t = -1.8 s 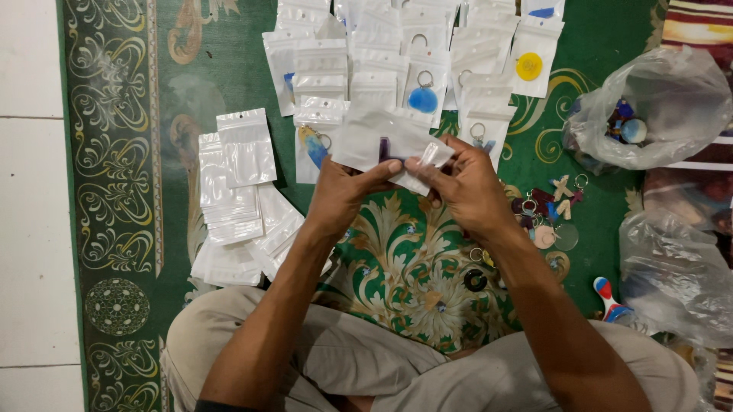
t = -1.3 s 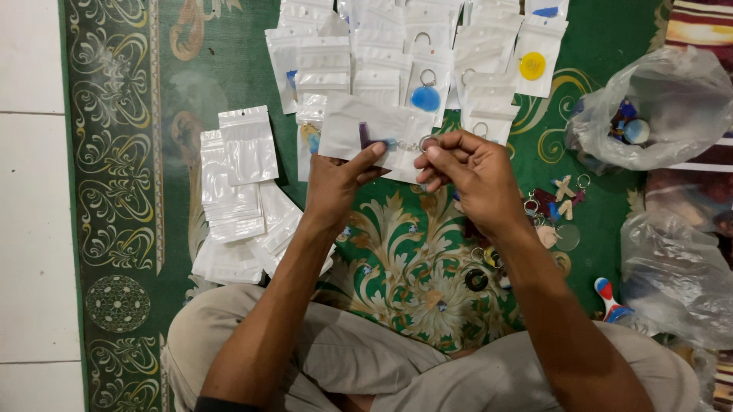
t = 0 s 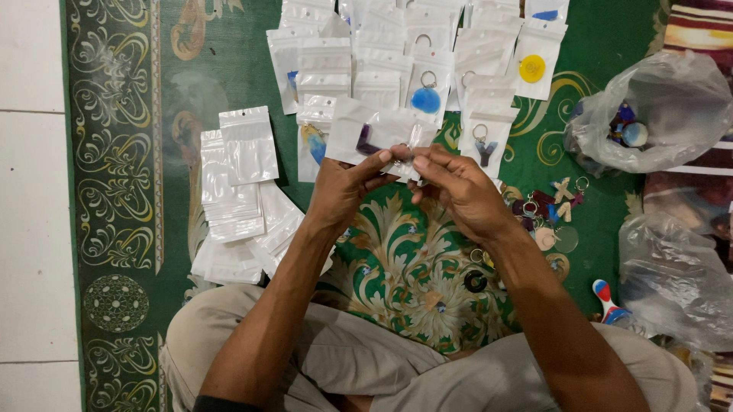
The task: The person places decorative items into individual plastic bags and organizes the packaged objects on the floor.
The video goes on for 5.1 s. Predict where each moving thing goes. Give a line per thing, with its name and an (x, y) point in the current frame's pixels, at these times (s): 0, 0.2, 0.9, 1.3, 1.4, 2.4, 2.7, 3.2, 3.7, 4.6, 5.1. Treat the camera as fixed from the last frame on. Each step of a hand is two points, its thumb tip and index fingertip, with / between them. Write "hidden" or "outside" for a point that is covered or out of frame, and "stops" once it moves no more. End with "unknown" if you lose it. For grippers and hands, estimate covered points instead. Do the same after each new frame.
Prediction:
white zip pouch with clear front: (380, 140) (382, 138) (384, 139) (388, 146) (392, 145) (398, 154) (396, 160) (399, 157) (400, 147) (387, 175) (393, 179)
dark purple letter keychain: (371, 145) (368, 143) (363, 140) (369, 146) (371, 147) (381, 159) (381, 169) (383, 168) (381, 157) (377, 192) (386, 200)
left hand: (392, 157)/(384, 140) (395, 157)/(388, 140) (378, 141)/(382, 136) (383, 139)/(385, 134) (383, 142)/(388, 140) (393, 155)/(386, 156) (385, 145)/(386, 151) (382, 147)/(384, 152) (389, 155)/(387, 159) (385, 151)/(386, 147) (394, 157)/(394, 155)
right hand: (417, 160)/(398, 151) (411, 165)/(389, 150) (427, 155)/(397, 141) (435, 140)/(406, 147) (437, 137)/(414, 145) (404, 161)/(417, 156) (403, 163)/(410, 161) (410, 155)/(413, 153) (425, 146)/(419, 150) (402, 167)/(402, 164) (406, 166)/(409, 167)

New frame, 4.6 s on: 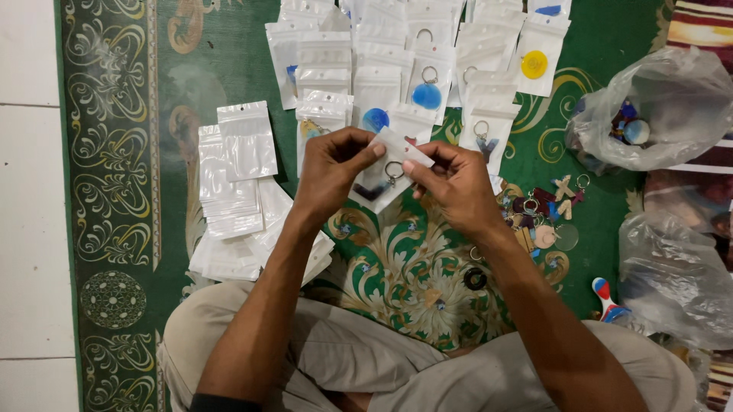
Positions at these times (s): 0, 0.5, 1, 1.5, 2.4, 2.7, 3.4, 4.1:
white zip pouch with clear front: (387, 172) (393, 176) (399, 183) (388, 179) (391, 173) (386, 170) (391, 162) (576, 66)
dark purple letter keychain: (377, 189) (386, 196) (393, 201) (390, 198) (394, 194) (388, 191) (399, 184) (570, 87)
left hand: (385, 147)/(386, 143) (395, 153)/(395, 151) (405, 161)/(403, 159) (393, 159)/(390, 156) (367, 141)/(377, 161) (387, 146)/(389, 151) (376, 129)/(386, 150) (322, 124)/(316, 114)
right hand: (403, 163)/(403, 160) (407, 162)/(409, 164) (401, 162)/(404, 167) (412, 156)/(418, 164) (423, 148)/(422, 158) (415, 150)/(415, 159) (403, 155)/(404, 152) (595, 71)/(598, 63)

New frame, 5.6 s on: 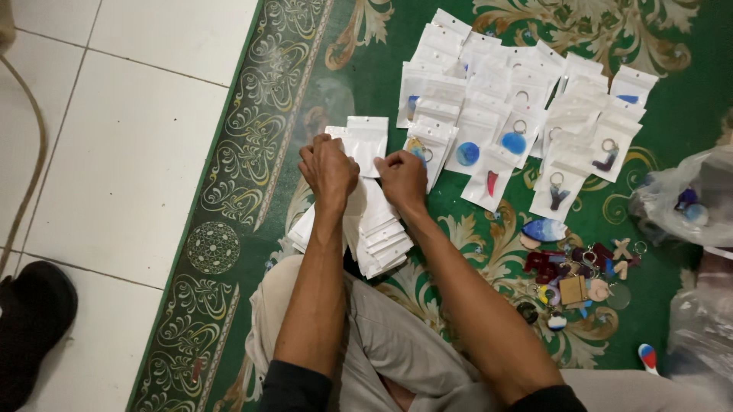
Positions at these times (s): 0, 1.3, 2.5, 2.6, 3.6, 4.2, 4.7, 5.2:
white zip pouch with hang hole: (366, 147) (547, 257) (533, 258) (532, 252) (542, 199) (542, 204) (535, 217) (540, 227)
white zip pouch with hang hole: hidden (443, 236) (415, 234) stops
left hand: (349, 158)/(338, 143) (456, 230)/(438, 239) (501, 242)/(488, 244) (498, 237)/(489, 232) (493, 218)/(494, 213) (495, 216)/(490, 203) (483, 216)/(497, 198) (508, 251)/(508, 200)
right hand: (374, 160)/(382, 163) (528, 235)/(533, 226) (516, 239)/(510, 235) (517, 237)/(513, 233) (498, 219)/(498, 222) (495, 222)/(502, 234) (504, 226)/(505, 222) (520, 218)/(536, 209)

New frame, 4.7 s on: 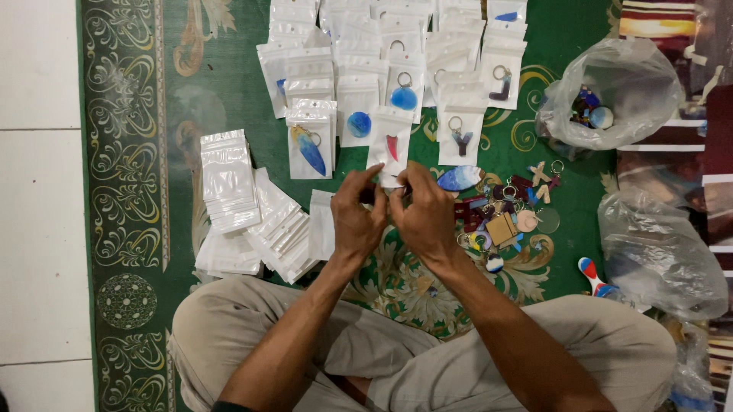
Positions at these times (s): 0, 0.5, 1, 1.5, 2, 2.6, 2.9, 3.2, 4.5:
white zip pouch with hang hole: (391, 180) (391, 190) (389, 195) (381, 195) (381, 196) (389, 198) (383, 193) (393, 198) (395, 193)
left hand: (376, 185)/(381, 163) (409, 213)/(390, 163) (405, 212)/(389, 160) (379, 197)/(380, 164) (382, 210)/(379, 159) (392, 211)/(398, 168) (393, 206)/(382, 170) (383, 212)/(399, 179) (399, 210)/(396, 163)
right hand: (402, 188)/(400, 184) (408, 177)/(420, 163) (402, 185)/(391, 176) (377, 199)/(376, 193) (373, 210)/(369, 178) (379, 206)/(377, 216) (374, 202)/(370, 198) (378, 208)/(384, 217) (378, 207)/(367, 196)

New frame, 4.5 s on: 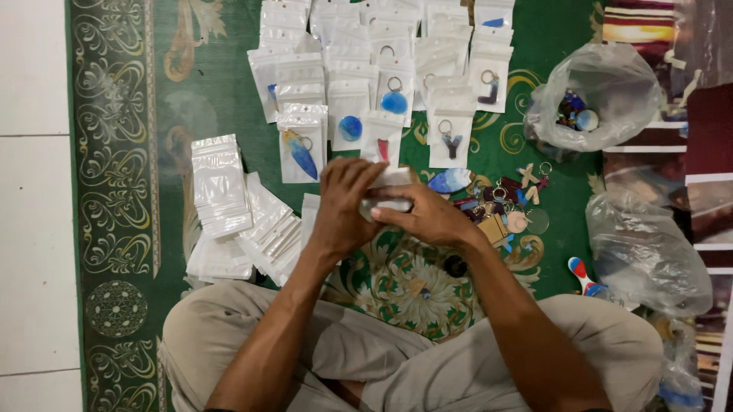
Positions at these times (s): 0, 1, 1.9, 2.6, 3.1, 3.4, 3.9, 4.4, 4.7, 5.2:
white zip pouch with hang hole: (387, 195) (374, 196) (391, 207) (374, 198) (363, 214) (355, 214) stops
dark red keychain with pink tassel: (510, 187) (510, 187) (513, 183) (452, 168) (385, 178) (371, 177) (368, 175) (367, 178) (370, 183) (371, 187)
left hand: (392, 212)/(388, 165) (382, 203)/(382, 172) (403, 220)/(401, 191) (404, 198)/(403, 187) (386, 183)/(385, 160) (371, 178)/(370, 149) (356, 166)/(356, 158) (353, 166)/(353, 159) (359, 168)/(358, 162) (362, 172)/(362, 164)
right hand: (370, 209)/(360, 198) (374, 213)/(370, 205) (508, 195)/(511, 176) (446, 172)/(460, 158) (379, 183)/(382, 170) (384, 177)/(385, 159) (389, 179)/(389, 171) (390, 182)/(387, 171) (389, 184)/(384, 172) (387, 186)/(384, 177)

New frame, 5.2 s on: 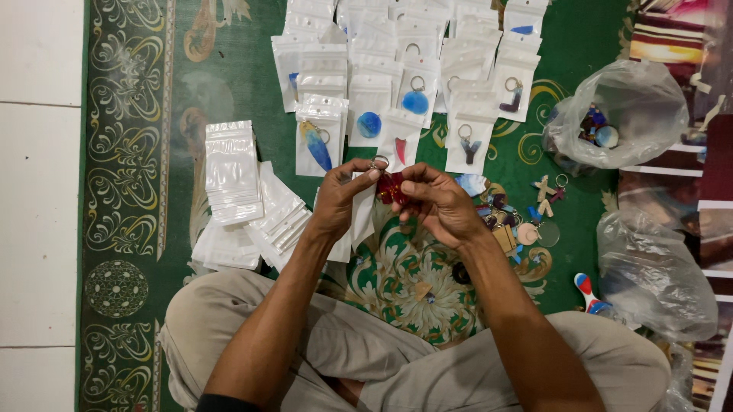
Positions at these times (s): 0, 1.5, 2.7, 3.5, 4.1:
white zip pouch with hang hole: (363, 211) (361, 203) (371, 198) (363, 216) (365, 219)
dark red keychain with pink tassel: (391, 187) (392, 183) (415, 183) (399, 183) (400, 181)
left hand: (379, 171)/(380, 162) (390, 182)/(389, 172) (395, 185)/(401, 186) (383, 173)/(383, 167) (385, 175)/(384, 169)
right hand: (404, 187)/(401, 177) (388, 189)/(393, 164) (413, 160)/(412, 159) (411, 175)/(405, 167) (416, 174)/(403, 160)

